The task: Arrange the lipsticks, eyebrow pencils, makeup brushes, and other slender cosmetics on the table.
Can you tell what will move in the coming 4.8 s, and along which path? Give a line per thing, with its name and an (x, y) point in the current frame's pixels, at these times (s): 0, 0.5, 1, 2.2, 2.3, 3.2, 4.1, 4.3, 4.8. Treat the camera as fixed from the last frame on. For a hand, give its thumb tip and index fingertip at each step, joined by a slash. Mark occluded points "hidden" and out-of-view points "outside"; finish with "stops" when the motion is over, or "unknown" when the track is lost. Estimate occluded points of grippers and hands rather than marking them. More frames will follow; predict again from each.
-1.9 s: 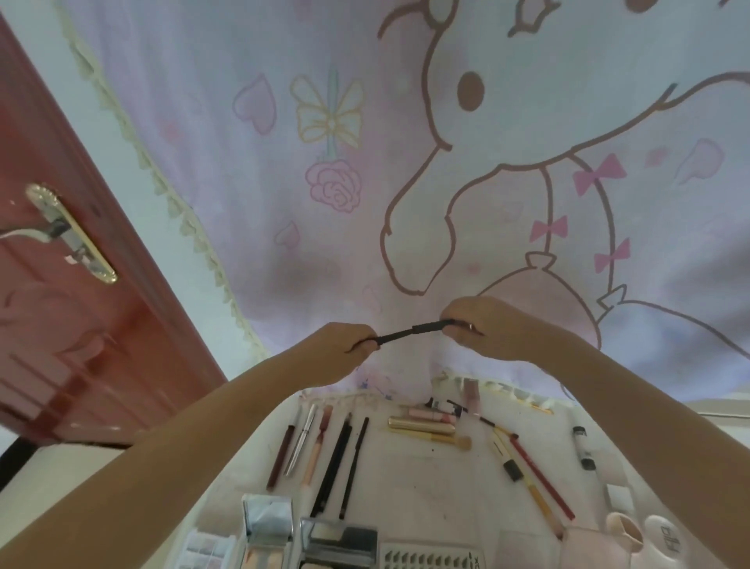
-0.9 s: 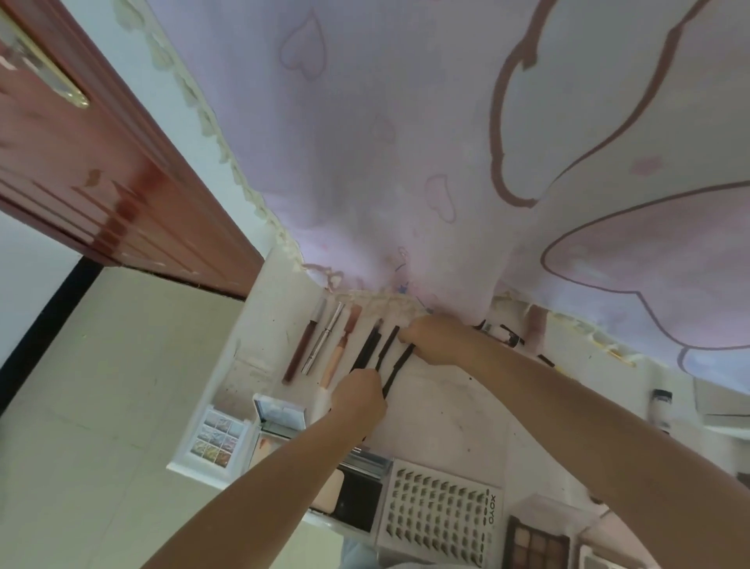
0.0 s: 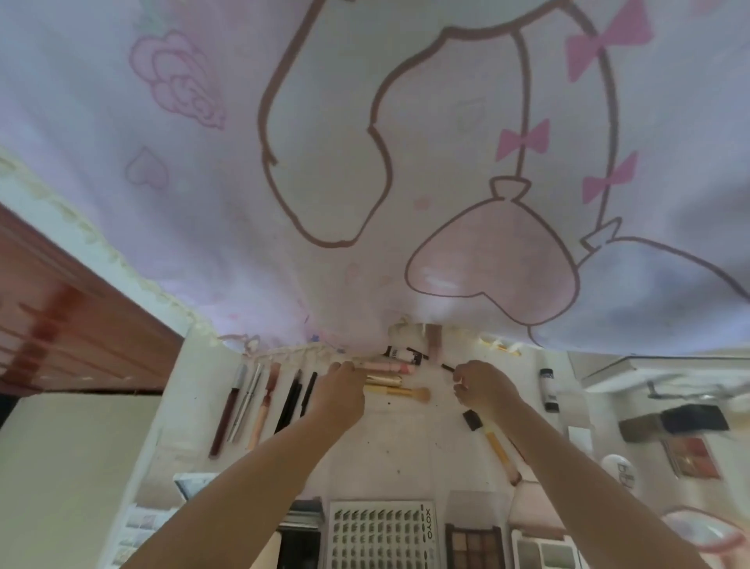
gold mascara tube: (381, 380) (381, 380) (410, 329) (440, 209) (447, 204) (477, 206) (454, 35) (452, 42) (429, 49)
left hand: (356, 382)/(363, 369) (357, 369)/(375, 341) (392, 329)/(397, 307) (374, 242)/(369, 210) (421, 205)/(399, 189) (450, 207)/(433, 188) (408, 43)/(394, 53) (411, 45)/(400, 51) (389, 54)/(382, 54)
right hand: (457, 379)/(453, 373) (460, 383)/(454, 381) (451, 311)/(457, 339) (462, 156)/(484, 199) (477, 152)/(498, 190) (494, 163)/(508, 222) (496, 63)/outside outside/(503, 25) (477, 108)/outside

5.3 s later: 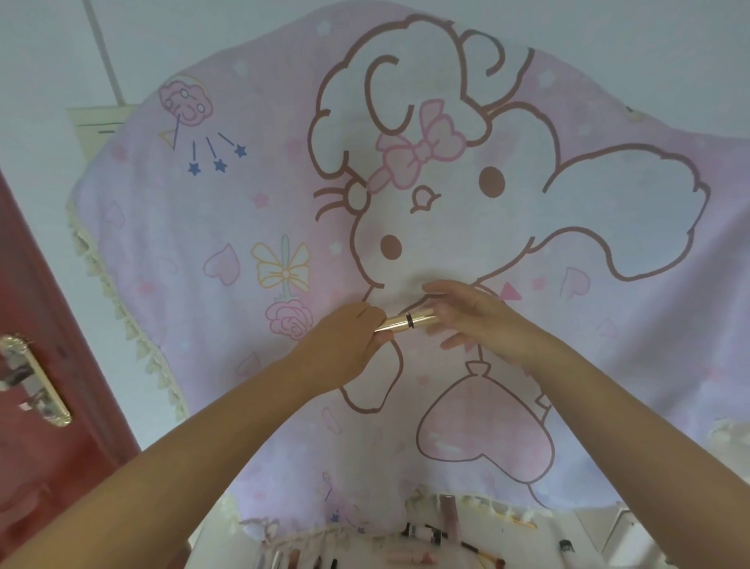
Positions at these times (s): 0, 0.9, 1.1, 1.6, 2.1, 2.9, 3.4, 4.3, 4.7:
gold mascara tube: (405, 321) (404, 361) (370, 438) outside outside outside stops
red eyeliner pen: outside outside outside outside outside outside (522, 561) (266, 532) (303, 564)
left hand: (393, 319)/(388, 310) (383, 362)/(378, 356) (352, 442)/(343, 445) outside outside outside outside (243, 527)/(217, 562) (303, 547)/outside
right hand: (426, 313)/(415, 301) (426, 342)/(422, 352) (420, 412)/(420, 424) outside (363, 563)/(351, 564) outside outside (456, 490)/(469, 507) (372, 528)/(363, 528)

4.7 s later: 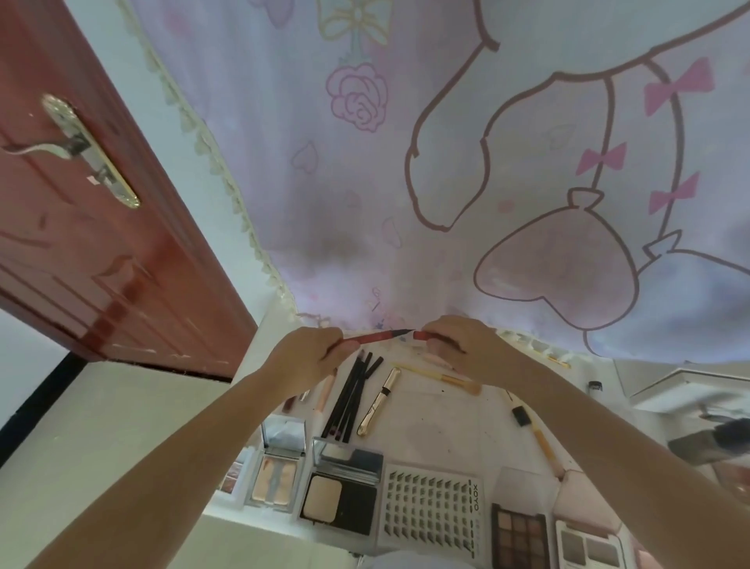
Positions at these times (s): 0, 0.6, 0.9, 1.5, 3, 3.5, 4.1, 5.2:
red eyeliner pen: (373, 338) (370, 348) (370, 376) (377, 406) (362, 401) stops
beige concealer tube with black cap: (518, 411) (518, 411) hidden hidden (507, 399) (532, 355) (538, 334) (594, 307)
left hand: (356, 337)/(334, 357) (348, 347)/(331, 367) (349, 386)/(342, 396) (363, 410)/(349, 415) (472, 383)/(484, 371) (511, 349)/(507, 372) (502, 309)/(506, 346) (554, 256)/(544, 308)
right hand: (423, 333)/(413, 333) (402, 339)/(397, 342) (388, 353)/(383, 353) (383, 357)/(376, 359) (515, 407)/(516, 404) (537, 340)/(530, 382) (551, 317)/(561, 348) (613, 281)/(582, 309)

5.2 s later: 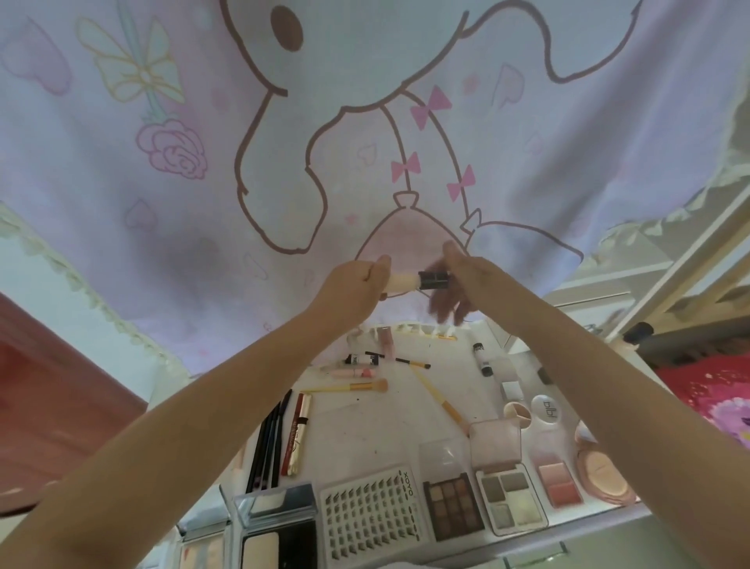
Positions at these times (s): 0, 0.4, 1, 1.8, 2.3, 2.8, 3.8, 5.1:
beige concealer tube with black cap: (414, 282) (422, 277) (442, 277) (452, 299) (473, 316) (461, 320) (463, 326) (463, 326)
small white bottle with black cap: (483, 359) (483, 359) (483, 359) (483, 359) (483, 359) (483, 359) (471, 362) (434, 303)
left hand: (385, 249)/(387, 293) (396, 251)/(398, 291) (413, 255)/(416, 295) (409, 295)/(407, 305) (397, 364)/(394, 350) (385, 368)/(384, 365) (393, 368)/(394, 358) (409, 275)/(422, 295)
right hand: (430, 257)/(417, 285) (432, 264)/(423, 273) (453, 281)/(448, 277) (469, 296)/(466, 296) (472, 315)/(477, 319) (463, 318)/(462, 314) (478, 364)/(483, 361) (450, 278)/(459, 312)

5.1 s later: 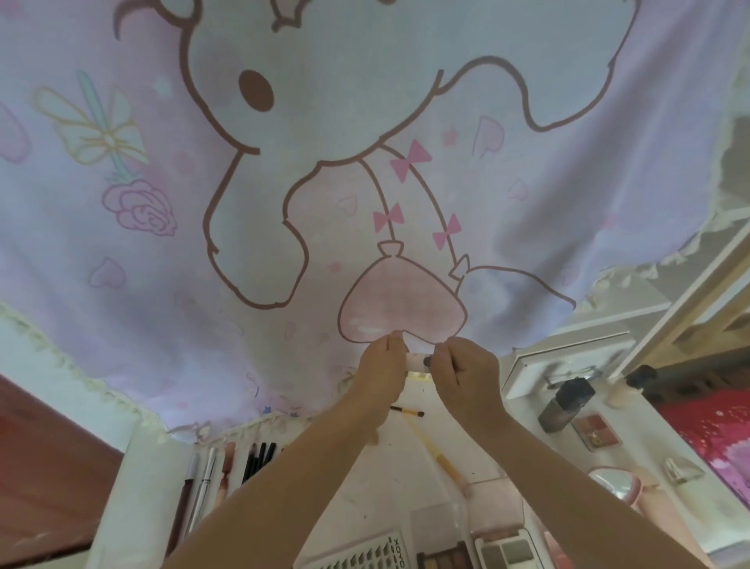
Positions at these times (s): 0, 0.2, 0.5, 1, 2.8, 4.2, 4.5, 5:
small white bottle with black cap: (420, 363) (409, 355) (407, 336) (396, 331) (399, 352) (474, 387) stops
left hand: (392, 331)/(405, 355) (387, 329)/(393, 354) (392, 335)/(395, 331) (378, 332)/(381, 336) (382, 355)/(386, 356) (386, 422)/(372, 388) (380, 418)/(365, 394) (378, 430)/(362, 440)
right hand: (434, 340)/(444, 378) (419, 333)/(433, 357) (423, 318)/(423, 343) (416, 318)/(407, 333) (413, 344)/(413, 343) (476, 379)/(481, 385) (474, 375)/(479, 379) (477, 399)/(484, 386)

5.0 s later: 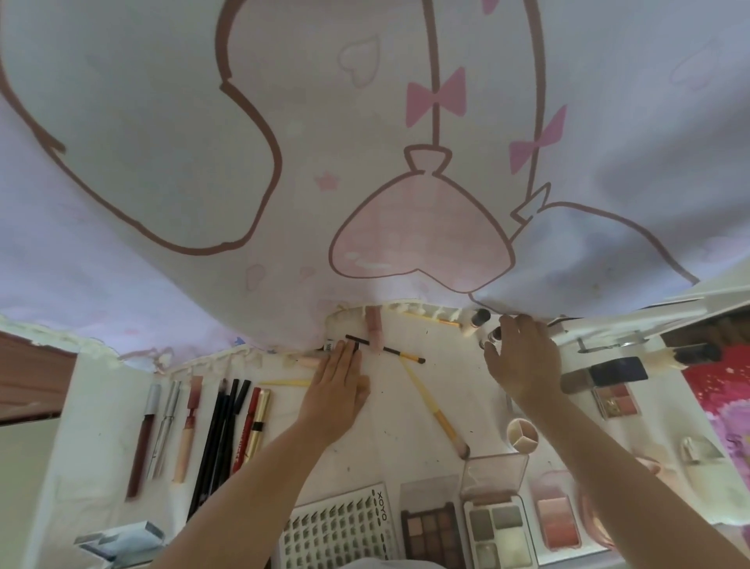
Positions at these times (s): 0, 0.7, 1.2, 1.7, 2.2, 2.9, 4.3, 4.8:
pink lip gloss tube: (374, 326) (374, 318) (417, 347) (410, 381) (423, 400) (428, 360) (509, 323) (468, 329)
left hand: (372, 378)/(352, 377) (332, 356)/(319, 346) (357, 345)/(358, 335) (371, 359)/(385, 396) (395, 377)/(421, 397) (391, 347)/(400, 375) (465, 300)/(477, 332) (422, 301)/(434, 344)
right hand: (494, 356)/(506, 343) (380, 323)/(393, 307) (430, 327)/(434, 346) (433, 343)/(438, 390) (441, 391)/(438, 403) (453, 371)/(451, 370) (541, 311)/(528, 330) (499, 351)/(507, 339)

